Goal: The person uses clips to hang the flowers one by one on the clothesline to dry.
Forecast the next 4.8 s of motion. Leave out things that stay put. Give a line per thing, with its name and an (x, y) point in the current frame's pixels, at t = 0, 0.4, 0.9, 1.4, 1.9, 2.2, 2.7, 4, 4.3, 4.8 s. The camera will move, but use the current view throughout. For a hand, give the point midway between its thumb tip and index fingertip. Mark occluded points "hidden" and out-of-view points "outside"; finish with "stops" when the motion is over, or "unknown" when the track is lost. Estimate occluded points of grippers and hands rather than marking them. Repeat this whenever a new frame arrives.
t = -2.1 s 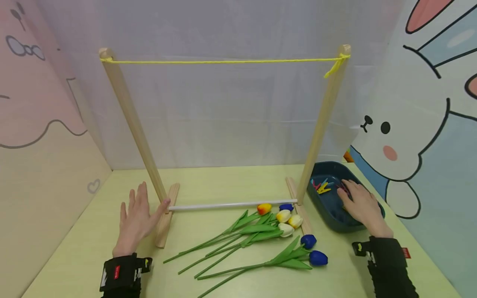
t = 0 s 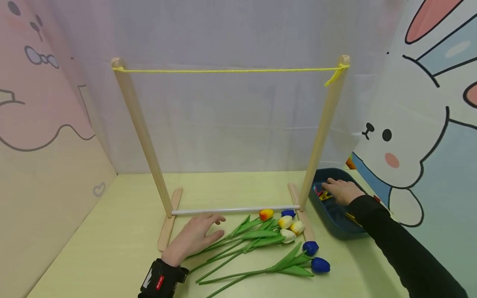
red-orange tulip: (230, 236) (230, 236) (230, 236) (230, 236) (230, 236) (230, 236) (230, 236) (225, 232) (221, 227) (213, 206)
yellow clothespin: (326, 195) (326, 195) (329, 203) (328, 190) (335, 191) (321, 196) (308, 192) (311, 196) stops
left hand: (224, 226) (223, 225) (221, 224) (221, 232) (219, 240) (220, 241) (219, 245) (213, 239) (209, 231) (201, 211)
right hand: (328, 194) (327, 195) (330, 202) (323, 189) (331, 188) (318, 188) (309, 182) stops

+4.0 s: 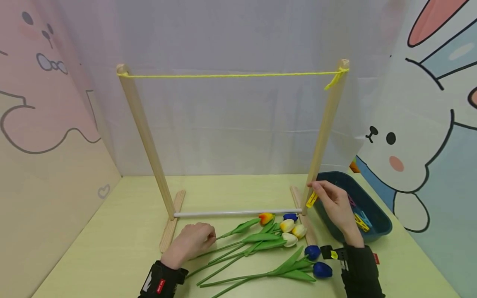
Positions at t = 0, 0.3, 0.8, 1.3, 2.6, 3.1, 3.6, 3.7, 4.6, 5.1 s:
red-orange tulip: (226, 234) (222, 229) (215, 208) (213, 199) (205, 205) (198, 201) (191, 199) (189, 197) (176, 168) (173, 154)
yellow clothespin: (312, 199) (312, 199) (313, 199) (313, 200) (312, 197) (310, 197) (297, 185) (293, 179) (266, 142) (238, 127)
left hand: (215, 241) (210, 233) (202, 213) (202, 205) (194, 198) (185, 195) (179, 190) (180, 186) (174, 162) (173, 149)
right hand: (311, 186) (312, 186) (312, 187) (313, 186) (314, 184) (311, 185) (302, 175) (297, 174) (270, 142) (243, 128)

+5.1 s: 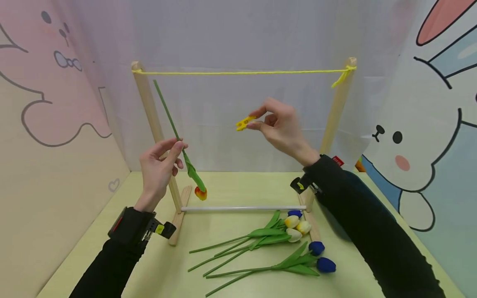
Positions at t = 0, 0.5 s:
yellow clothespin: (246, 123) (212, 101)
left hand: (182, 144) (181, 133)
right hand: (251, 124) (213, 98)

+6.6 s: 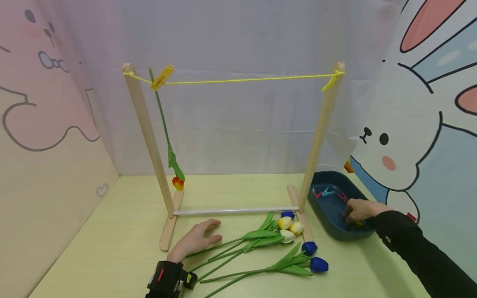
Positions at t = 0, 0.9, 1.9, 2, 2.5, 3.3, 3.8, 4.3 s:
yellow clothespin: (356, 221) (338, 202) (315, 195) (310, 193) (300, 196) (304, 192) stops
left hand: (220, 230) (220, 230) (221, 231) (221, 231) (221, 232) (224, 249) (220, 251) (220, 250)
right hand: (345, 217) (329, 197) (311, 189) (306, 190) (297, 194) (300, 188) (300, 188) (304, 184)

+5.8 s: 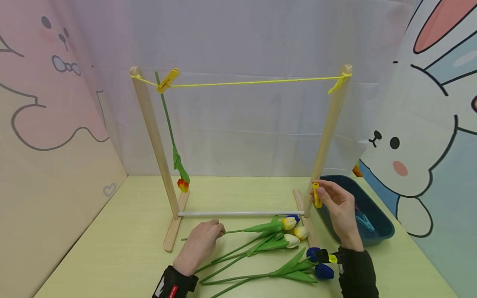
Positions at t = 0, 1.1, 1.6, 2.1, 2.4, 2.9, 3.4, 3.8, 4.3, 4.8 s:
yellow-white tulip: (243, 231) (231, 212) (229, 204) (224, 194) (219, 195) (214, 205) (207, 202) (204, 205) (202, 203) (207, 183)
yellow clothespin: (317, 195) (322, 193) (322, 192) (321, 192) (320, 192) (320, 192) (320, 192) (319, 192) (308, 185) (287, 160)
left hand: (222, 235) (208, 218) (205, 208) (198, 198) (192, 197) (189, 201) (182, 206) (180, 203) (185, 193) (199, 169)
right hand: (315, 186) (321, 185) (321, 184) (321, 184) (320, 184) (320, 184) (319, 185) (318, 185) (305, 180) (286, 157)

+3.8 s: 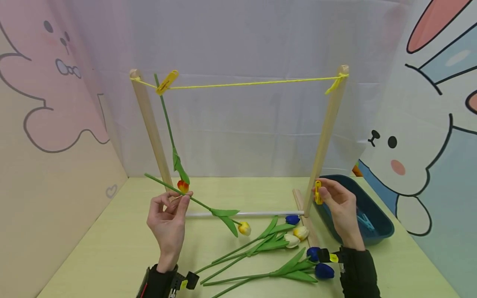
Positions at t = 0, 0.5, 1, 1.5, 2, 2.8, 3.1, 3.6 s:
yellow-white tulip: (204, 205) (202, 203) (206, 183) (204, 167) (203, 152) (196, 139) (195, 139) hidden
yellow clothespin: (318, 192) (307, 185) (286, 160) (265, 134) (248, 113) (208, 75) (197, 76) hidden
left hand: (180, 203) (185, 194) (199, 169) (201, 152) (201, 135) (193, 117) (192, 115) unknown
right hand: (317, 184) (304, 180) (285, 157) (267, 132) (251, 107) (213, 63) (201, 63) unknown

